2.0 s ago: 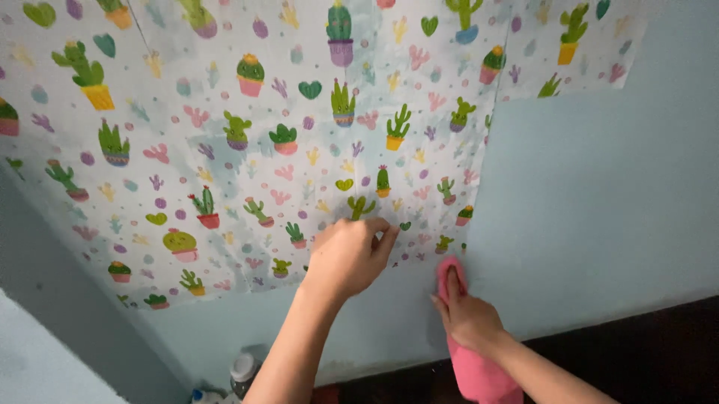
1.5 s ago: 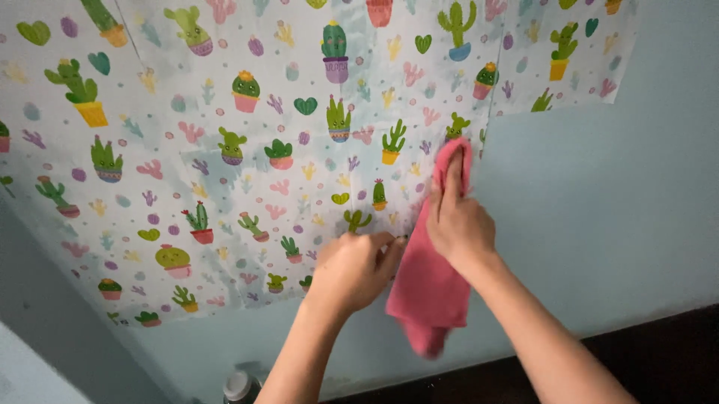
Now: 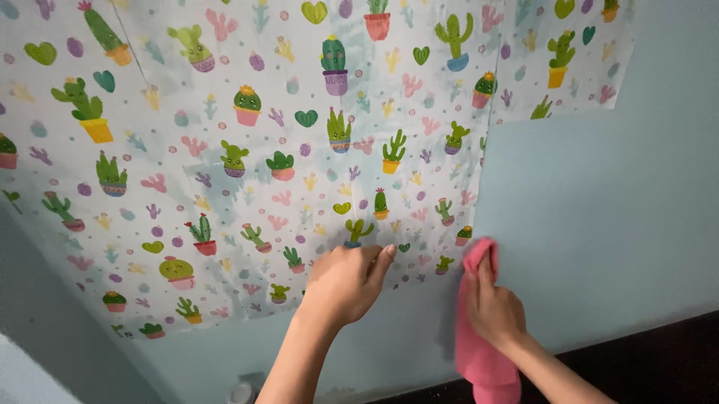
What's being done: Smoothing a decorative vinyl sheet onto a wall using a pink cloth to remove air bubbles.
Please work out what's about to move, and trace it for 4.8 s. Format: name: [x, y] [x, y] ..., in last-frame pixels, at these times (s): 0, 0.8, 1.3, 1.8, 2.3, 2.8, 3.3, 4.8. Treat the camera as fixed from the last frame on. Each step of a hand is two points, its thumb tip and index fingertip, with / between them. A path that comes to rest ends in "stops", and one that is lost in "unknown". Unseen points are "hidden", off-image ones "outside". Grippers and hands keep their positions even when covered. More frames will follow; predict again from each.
pink cloth: [481, 331] [486, 285] [509, 310] [499, 313] [477, 303] [479, 310] [477, 301] [435, 347]
left hand: [390, 251]/[365, 281] [389, 252]/[382, 268] [390, 254]/[383, 265] [389, 255]/[380, 267] [390, 258]/[384, 266] [389, 261]/[383, 265] [389, 258]/[385, 262] [391, 278]/[374, 295]
right hand: [472, 278]/[485, 245] [486, 240]/[479, 206] [494, 258]/[479, 223] [490, 266]/[473, 228] [477, 256]/[463, 220] [483, 261]/[468, 221] [485, 252]/[469, 212] [435, 279]/[446, 241]

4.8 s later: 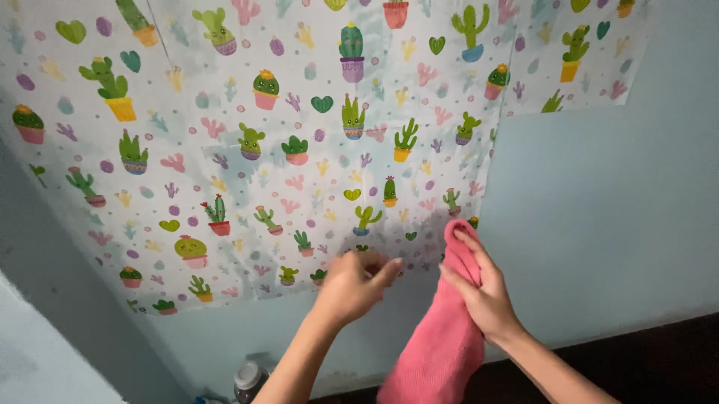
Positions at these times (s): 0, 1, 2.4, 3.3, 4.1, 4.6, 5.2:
pink cloth: [443, 331] [432, 339] [408, 310] [378, 208] [418, 205] [456, 197] [468, 196]
left hand: [402, 263]/[385, 279] [431, 311]/[435, 287] [405, 286]/[397, 302] [333, 168]/[336, 162] [366, 180]/[380, 174] [390, 191]/[392, 151] [377, 186]/[383, 160]
right hand: [445, 266]/[456, 231] [415, 271]/[402, 269] [398, 289]/[391, 279] [362, 181]/[376, 210] [416, 167]/[420, 188] [455, 151]/[456, 181] [471, 150]/[474, 173]

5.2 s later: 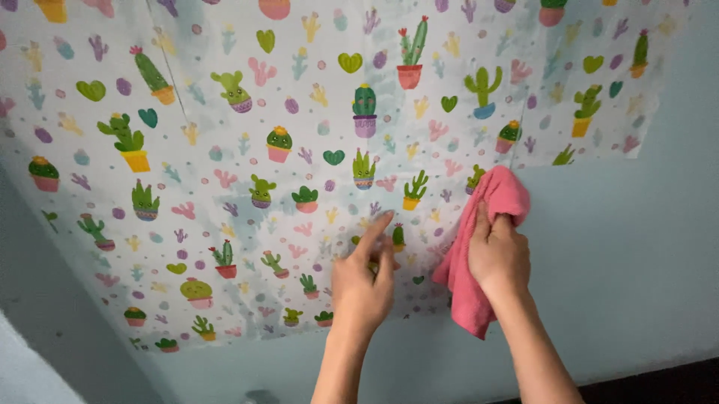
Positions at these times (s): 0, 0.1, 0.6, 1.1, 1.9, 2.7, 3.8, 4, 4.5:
pink cloth: [477, 249] [477, 249] [445, 251] [447, 254] [408, 281] [408, 247] [437, 273] [447, 267] [390, 286]
left hand: [386, 246]/[392, 217] [385, 246]/[392, 218] [370, 241]/[377, 220] [351, 237]/[359, 218] [332, 238]/[342, 220] [334, 238]/[345, 223] [331, 235]/[345, 223] [338, 237]/[351, 226] [333, 237]/[345, 227]
right hand: [481, 205]/[484, 224] [479, 205]/[484, 222] [432, 221]/[443, 242] [418, 227]/[433, 252] [383, 269]/[396, 278] [389, 231]/[403, 244] [422, 259]/[439, 264] [421, 241]/[449, 235] [386, 225]/[389, 225]

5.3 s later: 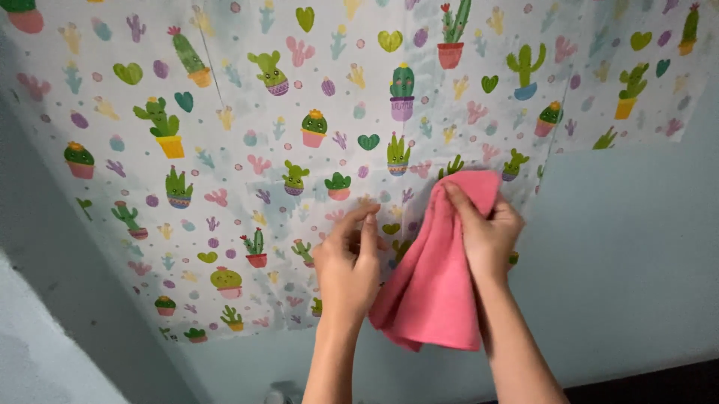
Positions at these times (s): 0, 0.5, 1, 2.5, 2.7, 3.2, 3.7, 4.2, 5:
pink cloth: [437, 267] [432, 270] [434, 275] [412, 259] [445, 244] [416, 270] [409, 266] [429, 263] [421, 270]
left hand: [364, 220]/[378, 211] [377, 218]/[389, 209] [361, 215]/[374, 207] [356, 219]/[370, 212] [344, 216]/[359, 208] [371, 217]/[384, 209] [367, 212]/[381, 207] [369, 210]/[382, 202] [375, 215]/[384, 208]
right hand: [442, 190]/[457, 200] [419, 204]/[445, 203] [405, 209]/[429, 208] [415, 187]/[437, 191] [474, 167]/[490, 180] [416, 196]/[436, 200] [406, 197]/[427, 201] [416, 204]/[438, 206] [420, 203]/[442, 200]

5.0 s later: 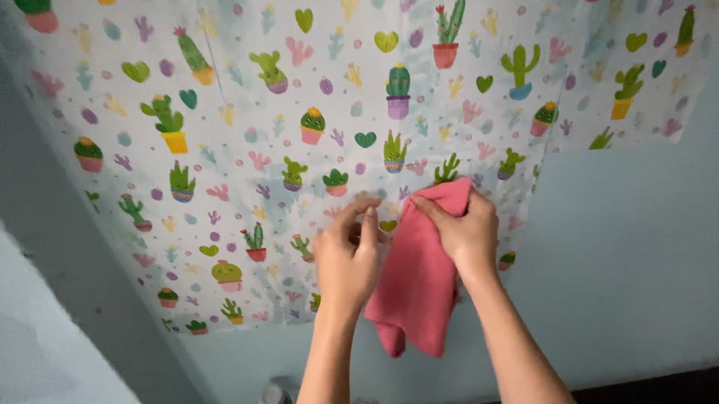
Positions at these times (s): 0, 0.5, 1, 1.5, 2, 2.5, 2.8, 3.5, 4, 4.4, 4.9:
pink cloth: [419, 269] [439, 264] [455, 231] [439, 291] [441, 285] [462, 265] [435, 271] [453, 257] [463, 285] [459, 292] [467, 254]
left hand: [372, 215]/[382, 208] [369, 212]/[383, 203] [387, 210]/[400, 203] [385, 212]/[399, 204] [381, 214]/[394, 208] [378, 213]/[391, 207] [382, 215]/[395, 210] [400, 215]/[412, 209] [409, 215]/[418, 207] [398, 219]/[410, 212] [404, 217]/[415, 212]
right hand: [418, 203]/[440, 200] [426, 201]/[450, 203] [473, 172]/[492, 182] [429, 227]/[442, 219] [427, 196]/[453, 224] [452, 189]/[476, 190] [417, 206]/[430, 190] [457, 192]/[479, 169] [453, 227]/[472, 200] [472, 220]/[484, 191] [499, 171]/[505, 163]

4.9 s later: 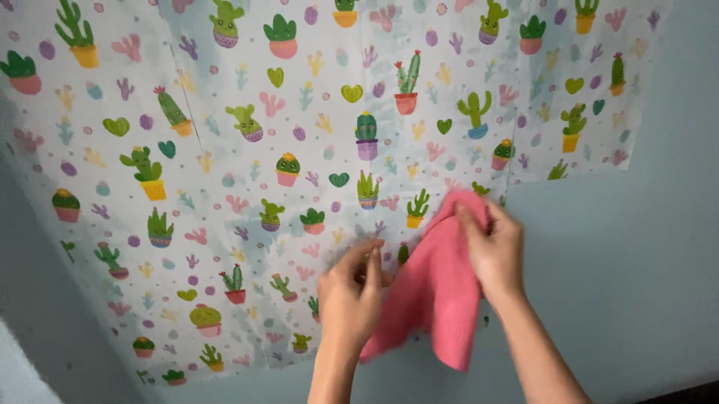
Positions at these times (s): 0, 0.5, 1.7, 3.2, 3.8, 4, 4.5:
pink cloth: [437, 286] [455, 317] [432, 263] [427, 272] [434, 366] [463, 286] [451, 329]
left hand: [374, 253]/[385, 246] [377, 252]/[387, 245] [361, 260]/[370, 254] [360, 247]/[372, 242] [367, 248]/[379, 241] [369, 245]/[380, 239] [380, 248]/[389, 244]
right hand: [461, 205]/[467, 197] [447, 249]/[459, 232] [460, 199]/[463, 195] [438, 204]/[446, 209] [410, 299]/[415, 308] [486, 223]/[494, 236] [457, 262]/[461, 256]

